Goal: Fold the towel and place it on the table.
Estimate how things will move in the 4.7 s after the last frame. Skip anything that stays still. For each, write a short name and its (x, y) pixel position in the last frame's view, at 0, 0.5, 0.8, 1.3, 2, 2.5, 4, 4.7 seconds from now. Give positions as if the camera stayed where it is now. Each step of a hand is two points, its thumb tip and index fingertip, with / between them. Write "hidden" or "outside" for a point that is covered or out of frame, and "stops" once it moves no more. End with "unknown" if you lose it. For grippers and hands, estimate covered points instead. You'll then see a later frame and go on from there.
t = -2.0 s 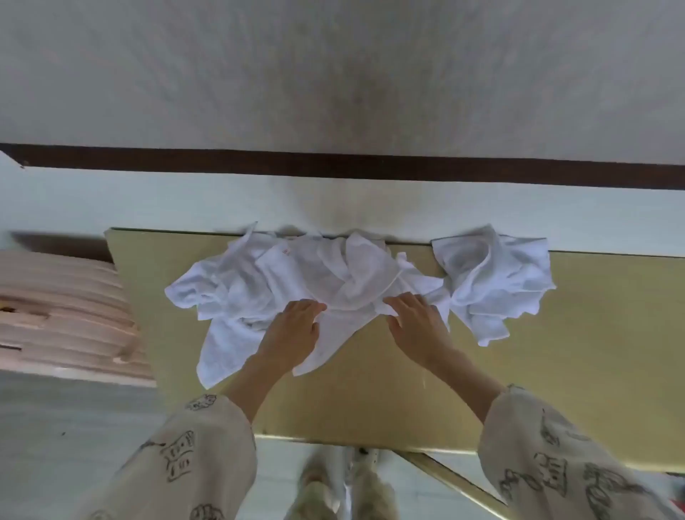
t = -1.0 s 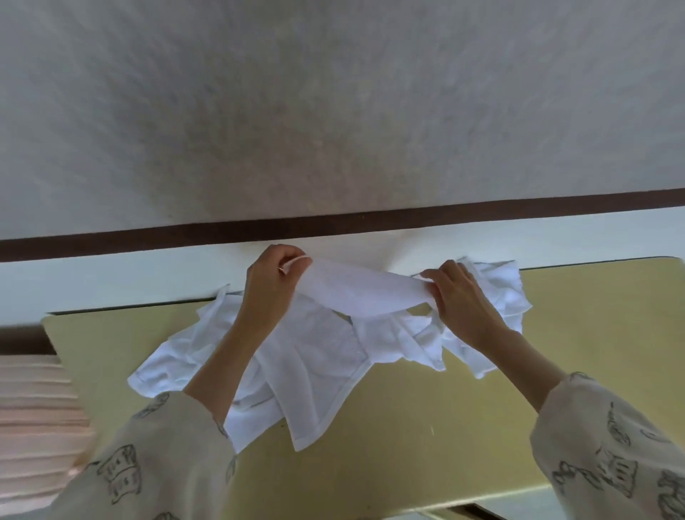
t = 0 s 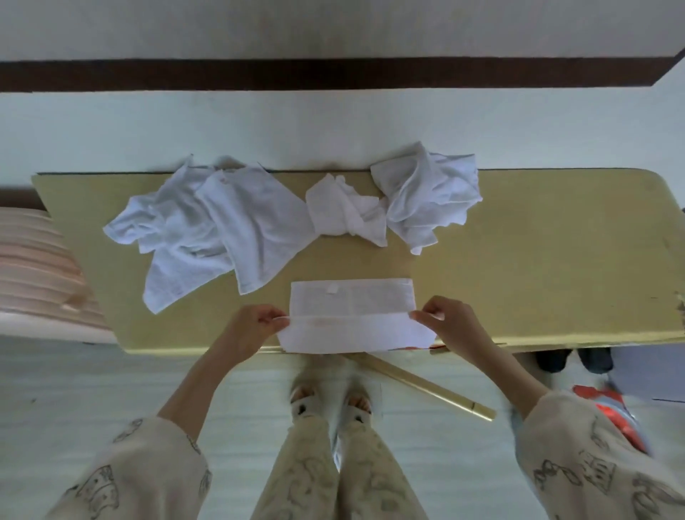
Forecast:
small white towel: (352, 317) (357, 313) (355, 312) (353, 310) (353, 308) (353, 308) (339, 290) (379, 288)
left hand: (287, 320)/(291, 322) (298, 287)/(298, 284) (296, 280)/(294, 280) (298, 279)/(293, 280) (296, 279)/(289, 269) (333, 310)/(326, 285) (299, 273)/(295, 271) (399, 284)/(392, 276)
right hand: (410, 313)/(423, 321) (407, 279)/(405, 280) (406, 277)/(403, 278) (404, 274)/(405, 275) (408, 270)/(408, 256) (373, 307)/(384, 281) (331, 295)/(337, 274) (413, 306)/(404, 300)

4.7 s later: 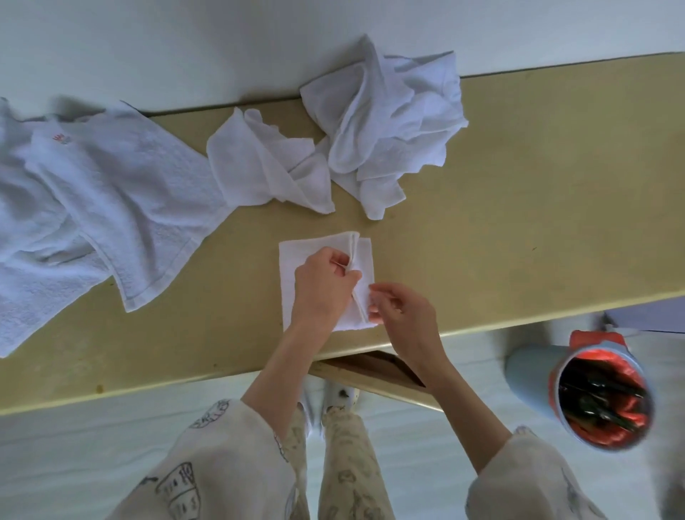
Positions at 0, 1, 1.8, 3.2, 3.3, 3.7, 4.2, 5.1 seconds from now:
small white towel: (326, 279) (334, 281) (325, 284) (281, 336) (253, 331) outside hidden hidden
left hand: (357, 266)/(347, 255) (315, 315)/(315, 275) (316, 337)/(303, 255) (295, 306)/(315, 280) (267, 294)/(288, 269) outside unknown
right hand: (380, 295)/(368, 286) (371, 282)/(371, 281) (341, 288)/(354, 247) (317, 316)/(319, 273) (291, 318)/(291, 287) outside unknown

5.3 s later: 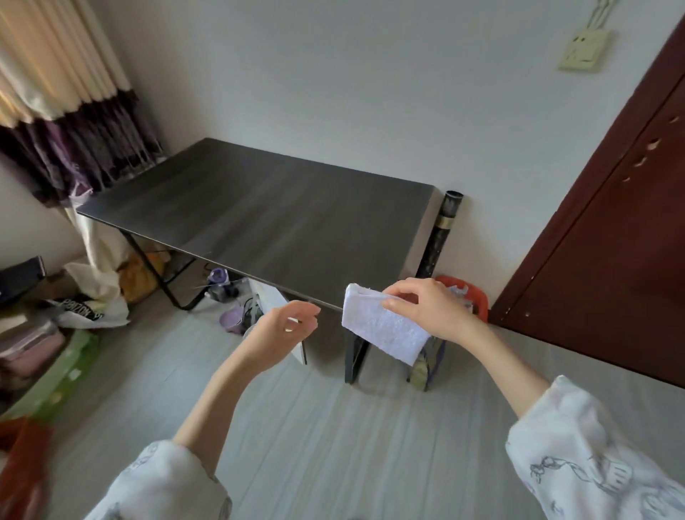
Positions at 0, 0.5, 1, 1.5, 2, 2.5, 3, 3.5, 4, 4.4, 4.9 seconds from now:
small white towel: (383, 324) (307, 211) (290, 207) (297, 216) (300, 199) hidden hidden hidden hidden hidden hidden
left hand: (313, 322)/(322, 315) (295, 220)/(300, 215) (283, 215)/(284, 217) (286, 222)/(287, 226) (348, 217)/(355, 216) (582, 420)/(597, 425) outside unknown
right hand: (383, 298)/(377, 299) (312, 204)/(311, 207) (301, 206)/(302, 211) (313, 215)/(314, 217) (375, 228)/(377, 228) (639, 502)/(638, 497) outside unknown

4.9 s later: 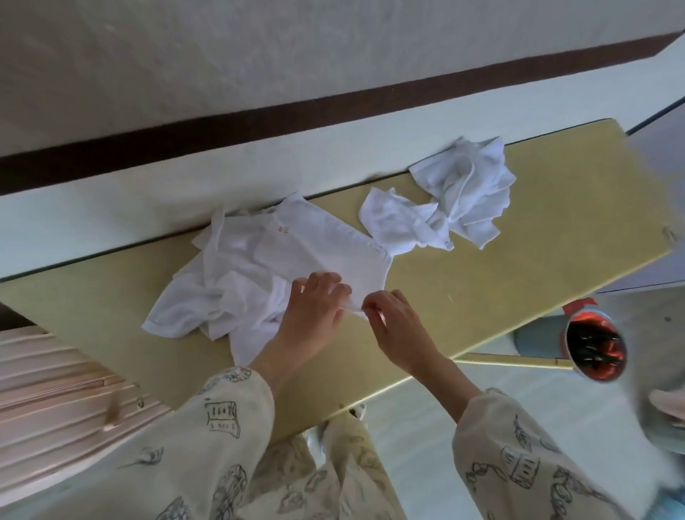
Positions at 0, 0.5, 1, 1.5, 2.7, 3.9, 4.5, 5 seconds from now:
small white towel with red tag: (326, 252) (370, 279) (425, 343) (409, 331) (405, 328) (403, 329) (394, 331) (418, 322)
left hand: (331, 322)/(344, 297) (318, 320)/(327, 305) (378, 386)/(380, 389) (348, 329)/(348, 329) (331, 322)/(321, 339) (347, 342)/(327, 348) (345, 338)/(328, 338) (376, 311)/(362, 306)
right hand: (370, 307)/(367, 312) (464, 303)/(451, 296) (494, 325)/(486, 325) (449, 279)/(456, 292) (443, 269)/(450, 272) (404, 326)/(395, 298) (386, 333)/(381, 301) (426, 306)/(414, 304)

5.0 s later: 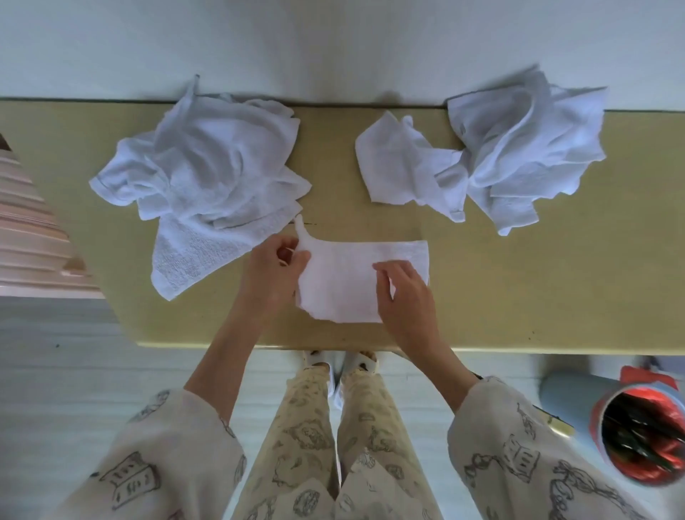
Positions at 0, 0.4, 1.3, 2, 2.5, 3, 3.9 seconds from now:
small white towel with red tag: (355, 281) (386, 276) (391, 281) (390, 280) (387, 282) stops
left hand: (307, 247)/(299, 238) (404, 270)/(399, 259) (358, 269)/(366, 249) (373, 276)/(375, 239) (360, 243)/(360, 242) (349, 243)/(356, 228) (365, 300)/(359, 272)
right hand: (383, 271)/(375, 265) (435, 292)/(420, 285) (431, 280)/(426, 280) (425, 289)/(429, 283) (421, 245)/(426, 247) (429, 243)/(434, 240) (416, 267)/(426, 256)

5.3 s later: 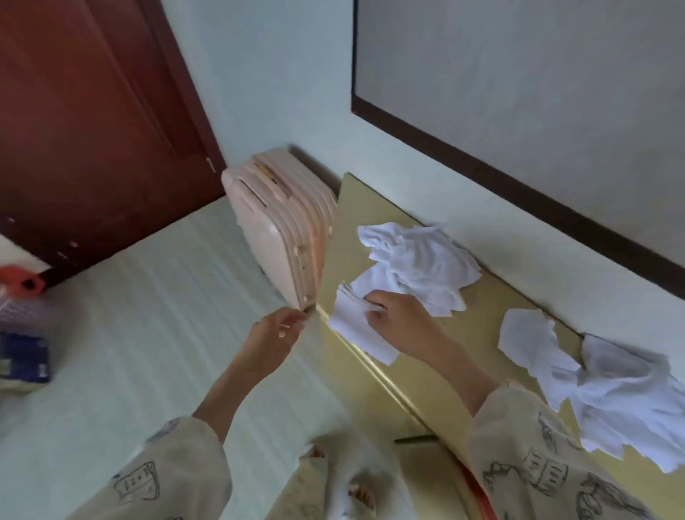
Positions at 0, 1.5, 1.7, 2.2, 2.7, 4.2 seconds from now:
small white towel with red tag: (360, 325) outside outside outside outside hidden
left hand: (302, 323)/(305, 318) outside outside outside outside outside
right hand: (375, 314)/(383, 322) outside outside outside outside outside

